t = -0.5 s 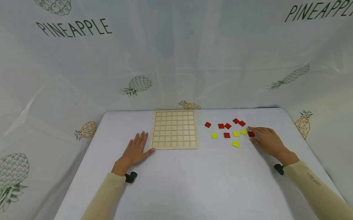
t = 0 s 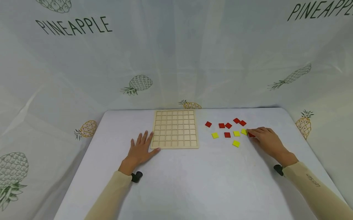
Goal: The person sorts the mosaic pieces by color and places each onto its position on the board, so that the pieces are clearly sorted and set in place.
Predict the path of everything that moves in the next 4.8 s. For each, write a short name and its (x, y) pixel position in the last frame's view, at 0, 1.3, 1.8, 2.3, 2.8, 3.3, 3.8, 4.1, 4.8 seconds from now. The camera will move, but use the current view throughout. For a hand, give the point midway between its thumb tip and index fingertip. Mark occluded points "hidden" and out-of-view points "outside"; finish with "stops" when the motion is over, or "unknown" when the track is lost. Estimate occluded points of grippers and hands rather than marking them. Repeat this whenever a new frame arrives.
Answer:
red square mosaic tile: (252, 134) (250, 134) (235, 131) (213, 132) (196, 130) (182, 128) (165, 126) (160, 126) (156, 127)
right hand: (254, 137) (255, 138) (240, 135) (216, 135) (197, 132) (182, 129) (164, 127) (158, 127) (154, 129)

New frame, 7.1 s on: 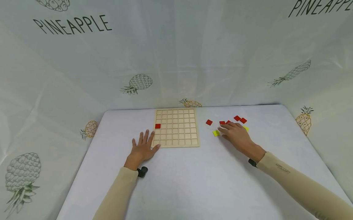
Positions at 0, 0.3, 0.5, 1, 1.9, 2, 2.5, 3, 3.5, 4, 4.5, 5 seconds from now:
red square mosaic tile: hidden hidden hidden (226, 134) (215, 126) (213, 126) (201, 124) (186, 123) (170, 124) (164, 125) stops
right hand: (223, 134) (227, 134) (229, 136) (231, 137) (218, 131) (216, 131) (203, 129) (187, 126) (171, 127) (164, 127) stops

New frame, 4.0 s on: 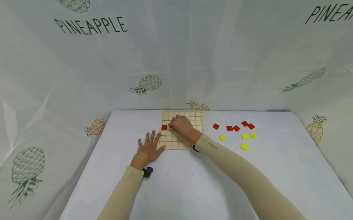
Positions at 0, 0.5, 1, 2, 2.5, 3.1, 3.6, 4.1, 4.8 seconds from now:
red square mosaic tile: (216, 126) (216, 126) (216, 126) hidden hidden (216, 127) (215, 127) (204, 125) (187, 126)
right hand: (171, 128) (168, 129) (169, 129) (197, 128) (213, 126) (216, 128) (215, 128) (205, 125) (186, 127)

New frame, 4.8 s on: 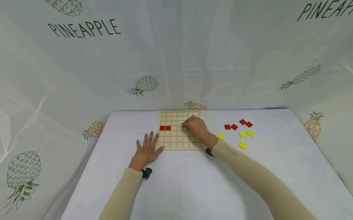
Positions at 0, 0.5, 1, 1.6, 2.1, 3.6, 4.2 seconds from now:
red square mosaic tile: (184, 126) (176, 127) stops
right hand: (184, 127) (175, 128) (172, 129) (173, 129) (178, 130) (230, 128) (230, 129)

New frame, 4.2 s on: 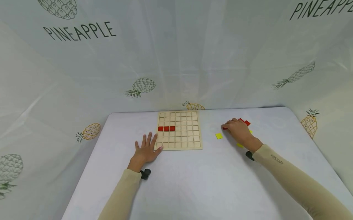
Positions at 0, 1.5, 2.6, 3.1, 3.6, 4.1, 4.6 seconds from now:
red square mosaic tile: (225, 128) (192, 127) (178, 128) stops
right hand: (227, 130) (193, 129) (179, 129) (180, 129) (179, 129) (178, 131) (181, 132)

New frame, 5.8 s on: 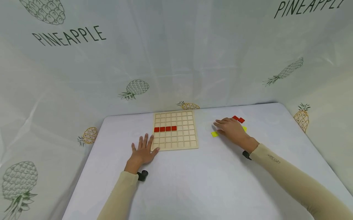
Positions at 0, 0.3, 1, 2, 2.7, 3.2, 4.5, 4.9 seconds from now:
red square mosaic tile: hidden hidden (226, 125) (216, 123) (198, 123) (189, 124) (179, 128) (179, 128)
right hand: (219, 128) (227, 127) (229, 126) (218, 126) (200, 128) (190, 129) (179, 130) (178, 130)

